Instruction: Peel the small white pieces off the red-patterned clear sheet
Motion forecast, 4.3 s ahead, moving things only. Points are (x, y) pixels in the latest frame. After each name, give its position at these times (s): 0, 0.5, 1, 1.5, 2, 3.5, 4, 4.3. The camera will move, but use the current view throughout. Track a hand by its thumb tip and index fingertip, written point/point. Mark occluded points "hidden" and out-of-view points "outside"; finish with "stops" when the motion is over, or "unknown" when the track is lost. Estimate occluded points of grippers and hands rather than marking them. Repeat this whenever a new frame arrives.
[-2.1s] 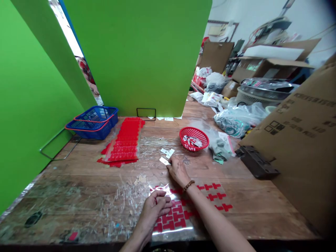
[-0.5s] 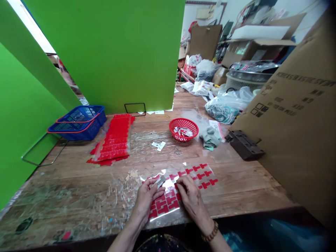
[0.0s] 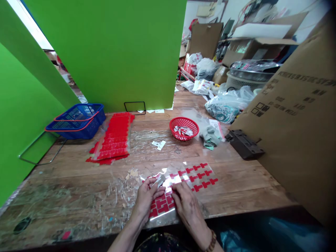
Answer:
small white card: (160, 181) (160, 181) (160, 181) (161, 181) (160, 182) (165, 199) stops
left hand: (161, 182)/(158, 181) (161, 182)/(158, 180) (161, 182)/(158, 179) (161, 182)/(158, 180) (160, 182)/(159, 180) (169, 204)/(169, 194) stops
right hand: (176, 193)/(172, 191) (175, 194)/(171, 191) (176, 194)/(171, 196) (176, 195)/(174, 198) (174, 199)/(174, 204) (178, 201)/(178, 206) stops

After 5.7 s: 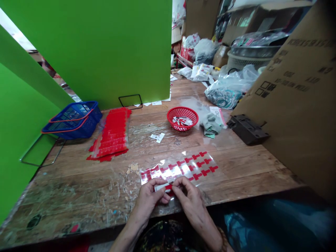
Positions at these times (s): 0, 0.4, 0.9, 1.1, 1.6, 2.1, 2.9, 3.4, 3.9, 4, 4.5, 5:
small white card: (154, 137) (154, 137) (154, 137) (154, 137) (154, 137) (154, 137) (154, 137) (152, 139) (158, 169) (159, 176) (161, 178) (163, 180)
left hand: (167, 187)/(166, 182) (168, 187)/(166, 183) (169, 187)/(166, 184) (168, 187)/(165, 183) (167, 186)/(166, 182) (168, 185)/(166, 184) (157, 178)/(157, 177) (157, 178)/(157, 178) (153, 170)/(160, 175) (160, 174)/(163, 177) (164, 178)/(162, 179) (164, 177)/(163, 180)
right hand: (175, 187)/(175, 191) (175, 186)/(175, 188) (175, 185)/(174, 188) (175, 184)/(174, 185) (174, 181)/(171, 183) (170, 183)/(172, 189) (168, 136)/(168, 134) (157, 139)/(155, 139) (167, 167)/(163, 173) (170, 175)/(165, 181) (179, 192)/(175, 193) (179, 192)/(177, 194)

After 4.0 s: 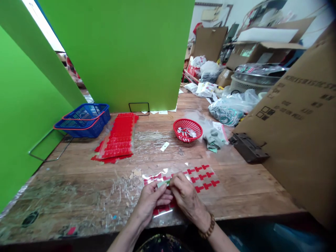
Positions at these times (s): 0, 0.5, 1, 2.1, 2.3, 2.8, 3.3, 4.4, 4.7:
small white card: (163, 184) (164, 186) (166, 189) (166, 189) (166, 189) (167, 193) stops
red T-shaped sticker: hidden hidden hidden hidden (174, 207) (177, 197) (172, 197) stops
left hand: (166, 182)/(167, 185) (168, 187)/(165, 188) (168, 185)/(167, 189) (170, 188)/(166, 187) (170, 187)/(166, 187) (170, 191)/(168, 190) (172, 194)/(171, 193) stops
right hand: (175, 184)/(170, 190) (182, 204)/(178, 204) (182, 203)/(179, 205) (180, 205)/(179, 209) (180, 209)/(180, 214) (183, 197)/(185, 201) (180, 197)/(180, 202) (179, 198)/(179, 202) (178, 198)/(178, 200)

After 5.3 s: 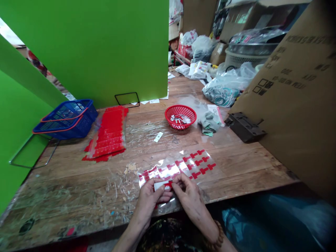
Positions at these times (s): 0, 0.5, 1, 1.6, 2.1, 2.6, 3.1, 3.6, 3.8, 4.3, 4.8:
small white card: (161, 185) (162, 186) (162, 186) (160, 186) (160, 186) (160, 187) (163, 165) hidden hidden hidden hidden
small white card: (158, 137) (158, 137) (158, 137) (158, 137) (158, 137) (158, 137) (158, 137) (158, 137) (156, 138) (159, 153) (163, 174)
left hand: (168, 184)/(164, 182) (169, 185)/(165, 182) (170, 185)/(165, 182) (169, 185)/(164, 181) (167, 185)/(164, 182) (167, 185)/(164, 184) (159, 177)/(159, 175) (157, 178)/(157, 176) (157, 177)/(157, 176) (157, 178)/(156, 176) (160, 176)/(158, 175)
right hand: (174, 183)/(174, 186) (175, 184)/(175, 187) (175, 184)/(174, 186) (174, 183)/(175, 177) (170, 185)/(170, 181) (168, 186)/(170, 187) (171, 163)/(173, 162) (165, 133)/(163, 131) (155, 141)/(155, 137) (162, 135)/(159, 137) (167, 167)/(164, 169)

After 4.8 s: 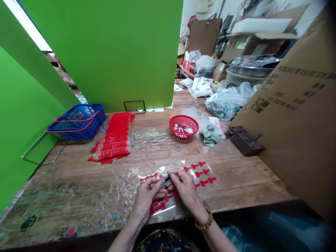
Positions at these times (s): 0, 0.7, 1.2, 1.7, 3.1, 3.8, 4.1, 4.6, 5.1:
small white card: (165, 180) (153, 175) (152, 173) (151, 173) (150, 172) (160, 187) stops
red T-shaped sticker: hidden hidden hidden hidden (158, 181) (164, 188) stops
left hand: (163, 181)/(161, 180) (150, 176)/(148, 174) (149, 174)/(148, 173) (149, 174)/(148, 173) (148, 175)/(146, 172) (162, 185)/(162, 182) (164, 186)/(163, 184) stops
right hand: (170, 173)/(167, 175) (175, 178)/(172, 178) (166, 176)/(162, 178) (167, 178)/(161, 179) (164, 180)/(164, 182) (172, 187)/(172, 190) stops

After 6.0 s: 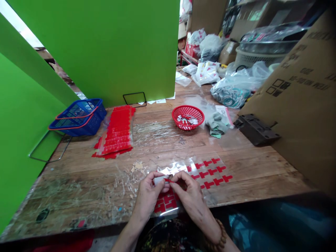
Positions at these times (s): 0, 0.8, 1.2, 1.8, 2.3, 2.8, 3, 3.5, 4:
small white card: (161, 180) (161, 181) (161, 181) (160, 180) (161, 180) (161, 182) (162, 182) (165, 188) (191, 119)
left hand: (168, 179)/(164, 175) (168, 179)/(164, 177) (168, 179)/(164, 177) (167, 180)/(163, 177) (168, 179)/(164, 176) (169, 180)/(165, 178) (170, 181)/(166, 179) (174, 184)/(170, 182) (157, 179)/(155, 170)
right hand: (174, 182)/(174, 184) (174, 178)/(174, 181) (174, 179)/(173, 181) (174, 176)/(177, 172) (177, 178)/(176, 174) (172, 180)/(173, 179) (173, 177)/(174, 182) (171, 183)/(176, 186) (192, 118)/(191, 117)

